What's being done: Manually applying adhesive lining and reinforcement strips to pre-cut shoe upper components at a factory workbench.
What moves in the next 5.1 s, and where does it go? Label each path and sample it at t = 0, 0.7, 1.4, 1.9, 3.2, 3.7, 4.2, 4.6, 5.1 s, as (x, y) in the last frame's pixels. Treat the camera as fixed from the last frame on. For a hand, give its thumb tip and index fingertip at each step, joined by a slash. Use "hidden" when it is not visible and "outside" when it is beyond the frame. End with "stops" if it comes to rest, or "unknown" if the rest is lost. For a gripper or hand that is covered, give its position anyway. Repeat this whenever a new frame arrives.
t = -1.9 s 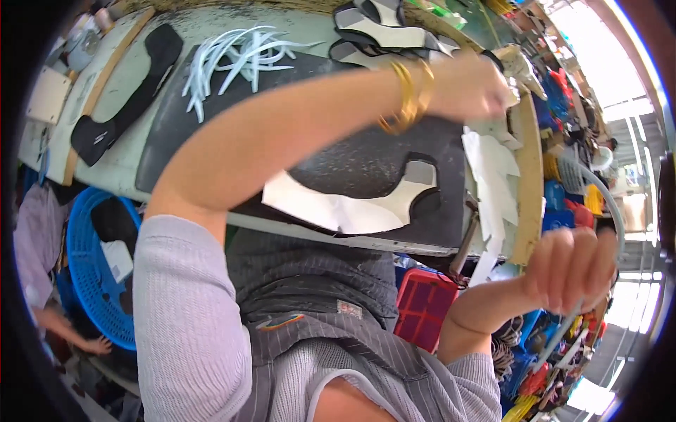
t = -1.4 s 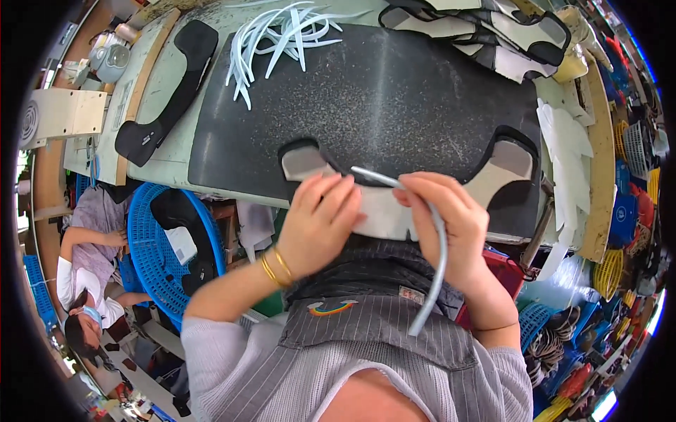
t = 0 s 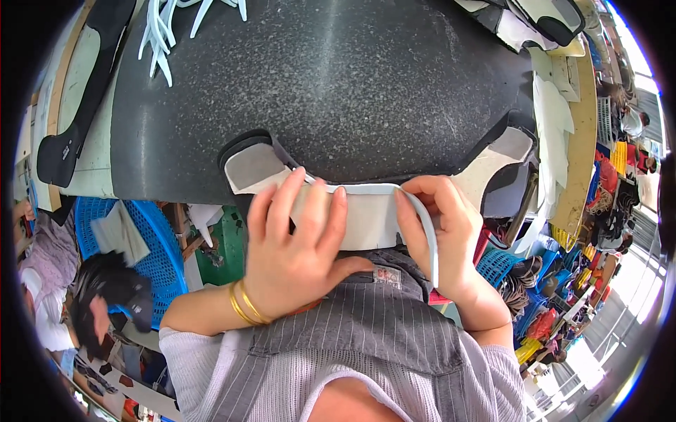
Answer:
black shoe upper with cream lining: (370, 218) (388, 215) (358, 213) (360, 211) (375, 212) (405, 194) (395, 195) (402, 195) (384, 187)
light blue foam strip: (393, 190) (388, 184) (377, 184) (374, 183) hidden hidden hidden hidden hidden
left hand: (364, 260)/(339, 198) (409, 266)/(400, 196) (442, 251)/(435, 184) (428, 233)/(437, 183) (340, 160)/(342, 153) (367, 184)/(369, 162) (357, 197)/(369, 175) (366, 227)/(384, 188) (416, 220)/(417, 198)
right hand: (398, 199)/(407, 190) (438, 193)/(444, 184) (457, 178)/(463, 169) (466, 164)/(481, 157) (405, 200)/(402, 187) (431, 205)/(424, 167) (417, 207)/(414, 182) (425, 220)/(418, 181) (448, 291)/(450, 299)

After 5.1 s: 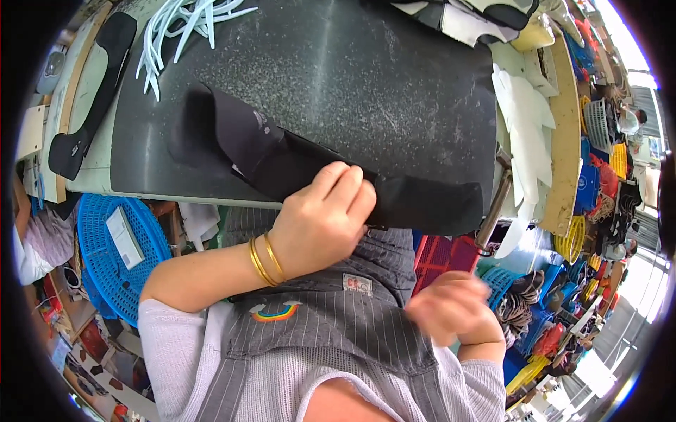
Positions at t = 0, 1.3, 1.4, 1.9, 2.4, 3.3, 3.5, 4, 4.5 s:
black shoe upper with cream lining: (327, 179) (330, 186) (323, 184) (321, 189) (324, 189) (324, 187) (315, 189) (328, 177) (337, 171)
left hand: (368, 216)/(366, 192) (387, 217)/(402, 192) (390, 218)/(404, 191) (399, 223)/(415, 192) (394, 216)/(414, 188) (394, 211)/(420, 180) (398, 205)/(423, 170) (329, 220)/(349, 205) (318, 250)/(325, 232)
right hand: (408, 292)/(408, 299) (441, 151)/(436, 159) (427, 159)/(428, 160) (426, 160)/(431, 158) (424, 155)/(427, 156) (431, 159)/(440, 153) (433, 152)/(446, 146) (409, 226)/(388, 198) (312, 251)/(318, 174)

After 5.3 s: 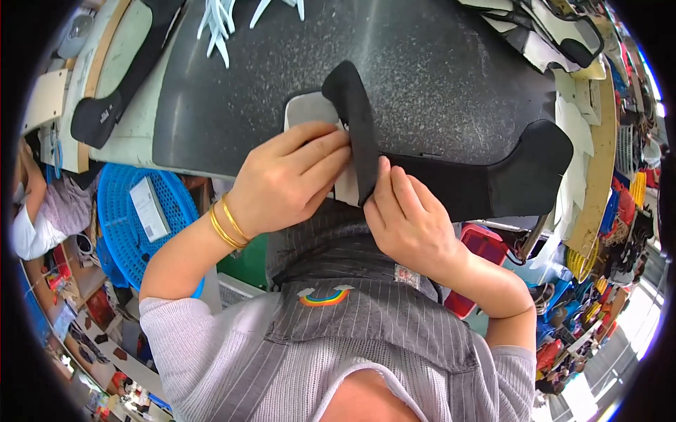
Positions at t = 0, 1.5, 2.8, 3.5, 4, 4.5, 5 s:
black shoe upper with cream lining: (417, 181) (374, 165) (398, 196) (437, 188) (434, 187) (432, 188) (419, 184)
left hand: (330, 173)/(345, 146) (329, 131)/(311, 119) (317, 110)/(310, 77) (323, 101)/(316, 79) (326, 98)/(319, 68) (326, 91)/(328, 72) (298, 148)/(334, 117)
right hand: (387, 206)/(384, 194) (340, 187)/(335, 148) (341, 203)/(336, 139) (350, 191)/(337, 123) (352, 179)/(341, 129) (351, 178)/(338, 137) (347, 184)/(343, 146)

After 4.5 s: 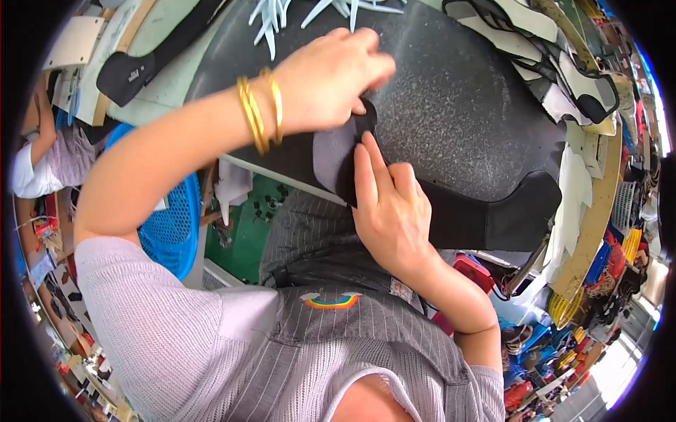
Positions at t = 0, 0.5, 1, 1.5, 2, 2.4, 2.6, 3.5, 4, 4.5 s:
black shoe upper with cream lining: (435, 214) (423, 208) (412, 198) (398, 211) (188, 32) stops
black shoe upper with cream lining: hidden hidden hidden hidden (546, 35) (546, 35) (551, 42) (428, 159) stops
white notched reinforcement piece: hidden hidden hidden hidden hidden hidden hidden (558, 234) (549, 258) (622, 230)
left hand: (363, 103)/(369, 86) (326, 151)/(365, 129) (318, 215)/(357, 155) (385, 230)/(416, 209) (345, 158)/(385, 141) (291, 13)/outside (511, 36)/(510, 24) (497, 195)/(530, 182) (521, 278)/(540, 265) (543, 295)/(564, 258)
right hand: (368, 190)/(365, 148) (365, 194)/(369, 157) (384, 226)/(374, 202) (430, 253)/(441, 220) (545, 231)/(544, 204) (555, 129)/(568, 115) (552, 47)/(558, 29) (551, 219)/(562, 218) (548, 262)/(562, 247) (600, 253)/(605, 244)

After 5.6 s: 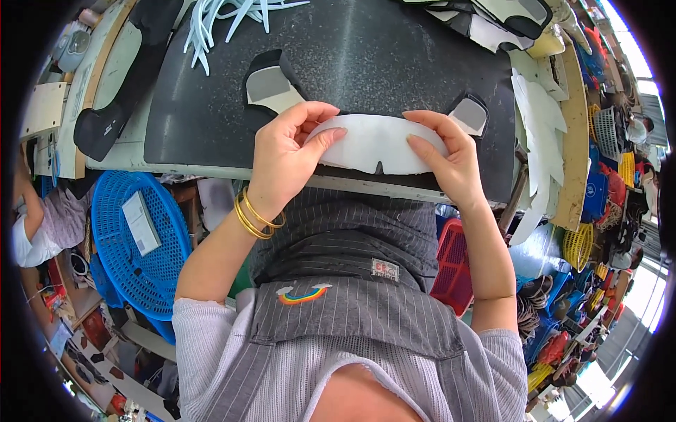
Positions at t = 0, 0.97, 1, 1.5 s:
black shoe upper with cream lining: (370, 118) (376, 149) (377, 152) (373, 157)
left hand: (337, 135)/(334, 116) (367, 168)/(393, 112) (368, 164)/(394, 113) (348, 151)/(377, 134)
right hand: (408, 141)/(405, 116) (395, 173)/(404, 125) (397, 170)/(406, 124) (405, 169)/(400, 139)

